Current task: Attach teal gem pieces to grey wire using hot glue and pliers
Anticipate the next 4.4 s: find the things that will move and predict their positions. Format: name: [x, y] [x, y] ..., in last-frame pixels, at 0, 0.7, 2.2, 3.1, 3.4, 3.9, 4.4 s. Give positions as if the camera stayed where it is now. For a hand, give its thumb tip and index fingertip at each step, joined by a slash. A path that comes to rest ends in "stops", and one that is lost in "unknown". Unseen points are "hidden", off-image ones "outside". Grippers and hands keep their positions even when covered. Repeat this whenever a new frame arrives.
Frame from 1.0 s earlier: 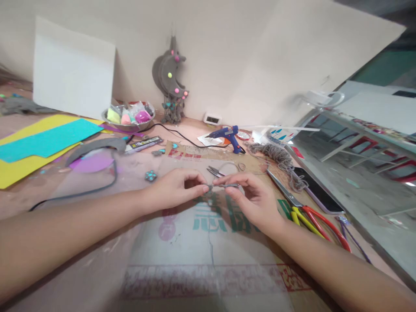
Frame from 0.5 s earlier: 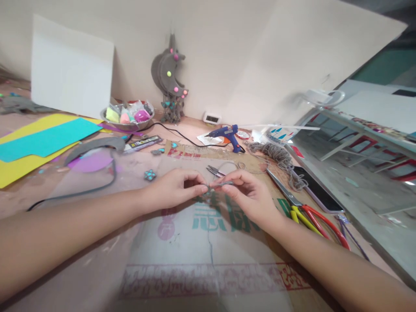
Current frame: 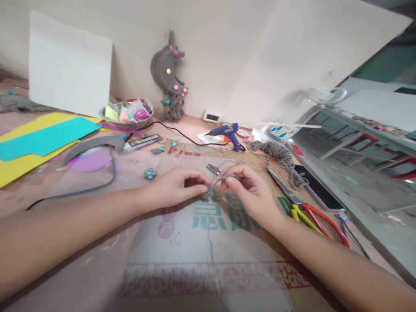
pink thread snips: [216, 170] [216, 170] [216, 170] [218, 172] [220, 171] [221, 182] [217, 185]
right hand: [227, 178]/[226, 180] [224, 183]/[219, 180] [225, 176]/[222, 177] [222, 177]/[217, 171] [226, 173]/[222, 172] [224, 186]/[217, 174] [219, 188]/[215, 180]

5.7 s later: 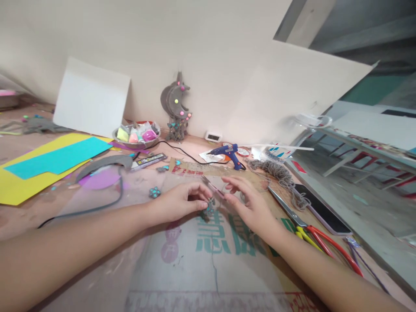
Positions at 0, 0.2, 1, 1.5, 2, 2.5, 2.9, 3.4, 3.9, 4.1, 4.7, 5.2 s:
grey and teal flower-and-heart charm on a string: [209, 208] [210, 210] [208, 201] [212, 205] [206, 194] [212, 202] [208, 195] [210, 202] [208, 209] [208, 207] [209, 207] [203, 214]
left hand: [210, 206]/[211, 201] [210, 208]/[205, 204] [210, 198]/[203, 196] [213, 203]/[207, 199] [207, 192]/[204, 188] [213, 199]/[209, 196] [207, 193]/[205, 190] [211, 203]/[211, 197] [210, 204]/[210, 210] [210, 200]/[211, 209] [211, 203]/[219, 190] [211, 199]/[217, 191]
right hand: [227, 195]/[222, 180] [218, 209]/[212, 187] [222, 201]/[221, 203] [205, 216]/[206, 215] [218, 249]/[220, 247] [203, 217]/[208, 220] [218, 278]/[223, 263] [214, 206]/[214, 211] [212, 211]/[213, 215] [213, 209]/[214, 215] [213, 210]/[214, 214] [208, 221]/[211, 223]

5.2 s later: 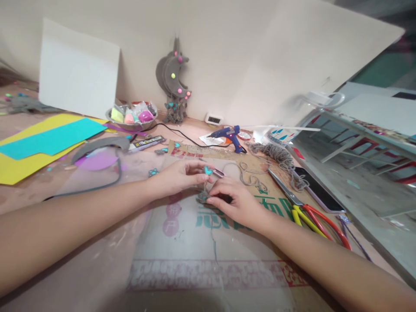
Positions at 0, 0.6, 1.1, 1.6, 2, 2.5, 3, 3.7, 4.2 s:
grey and teal flower-and-heart charm on a string: [204, 193] [208, 193] [224, 190] [222, 193] [219, 195] [219, 195] [219, 189] [215, 186] [214, 192]
left hand: [212, 178]/[218, 171] [214, 180]/[227, 176] [216, 207]/[227, 188] [219, 211]/[226, 196] [217, 197]/[217, 202] [217, 199]/[218, 204] [216, 197]/[216, 199] [213, 189]/[217, 189] [214, 189]/[213, 190]
right hand: [208, 199]/[211, 201] [218, 183]/[216, 182] [235, 181]/[231, 181] [231, 184]/[229, 182] [227, 187]/[227, 186] [226, 189]/[225, 186] [230, 177]/[229, 177] [221, 177]/[217, 171] [225, 172]/[223, 172]

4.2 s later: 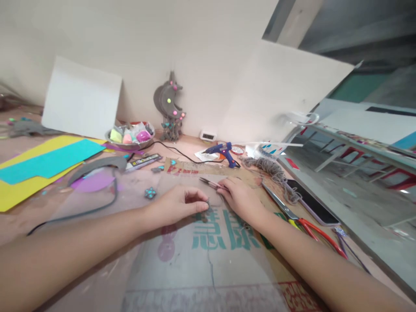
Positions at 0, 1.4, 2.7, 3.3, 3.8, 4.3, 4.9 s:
pink thread snips: [213, 185] [213, 193] [213, 196] [213, 195] [213, 195] [212, 196] [214, 193]
grey and teal flower-and-heart charm on a string: [209, 209] [204, 198] stops
left hand: [209, 206]/[208, 207] [199, 198]/[200, 198] stops
right hand: [220, 188]/[218, 188] [220, 198]/[215, 191] stops

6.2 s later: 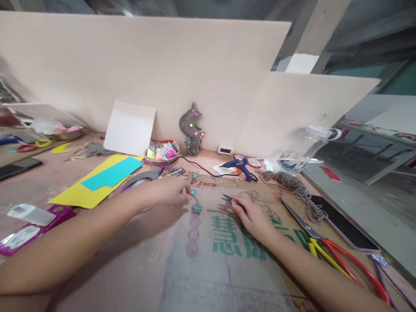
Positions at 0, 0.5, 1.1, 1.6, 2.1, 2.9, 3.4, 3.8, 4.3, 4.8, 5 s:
pink thread snips: [229, 200] [230, 202] [234, 198] [237, 196] [243, 198] stops
blue hot glue gun: [239, 165] [239, 165] [239, 165] [239, 165] [239, 165] [239, 165] [239, 165] [239, 165] [240, 167] [256, 169] [256, 191]
small grey piece with teal gem: [194, 176] [194, 176] [194, 176] [196, 174] [189, 183] [206, 200] [206, 205] [209, 207] [207, 207] [207, 202] [209, 202]
left hand: [188, 199]/[188, 200] [175, 190]/[177, 192] [188, 174]/[186, 176] [198, 175]/[197, 170] [185, 185]/[193, 180] [208, 200]/[206, 200] [203, 203]/[205, 206] [205, 205]/[209, 206] [206, 205]/[206, 208] [204, 200]/[209, 201] [206, 201]/[209, 204]
right hand: [234, 205]/[229, 199] [234, 206]/[229, 200] [238, 201]/[234, 196] [239, 198]/[237, 191] [239, 195]/[237, 189] [219, 211]/[216, 212] [247, 193]/[244, 188] [258, 184]/[258, 173] [238, 174]/[240, 172] [246, 178]/[245, 178] [245, 198]/[245, 200]

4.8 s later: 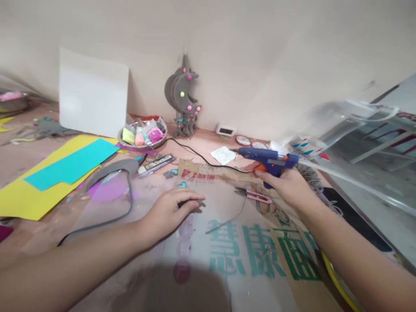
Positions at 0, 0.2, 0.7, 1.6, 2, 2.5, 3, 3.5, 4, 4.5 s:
blue hot glue gun: [270, 160] [270, 194] [259, 215] [256, 216] [256, 215] [256, 215] [256, 214] [255, 213] [279, 174] [242, 153]
left hand: [199, 202]/[204, 202] [201, 205]/[204, 206] [199, 208]/[200, 210] stops
right hand: [254, 171]/[251, 170] [254, 202]/[251, 201] [243, 220]/[246, 222] [240, 221]/[240, 215] [240, 221]/[240, 215] [240, 221]/[241, 217] [240, 222]/[240, 216] [241, 221]/[241, 216] [269, 179]/[260, 183] [239, 157]/[241, 157]

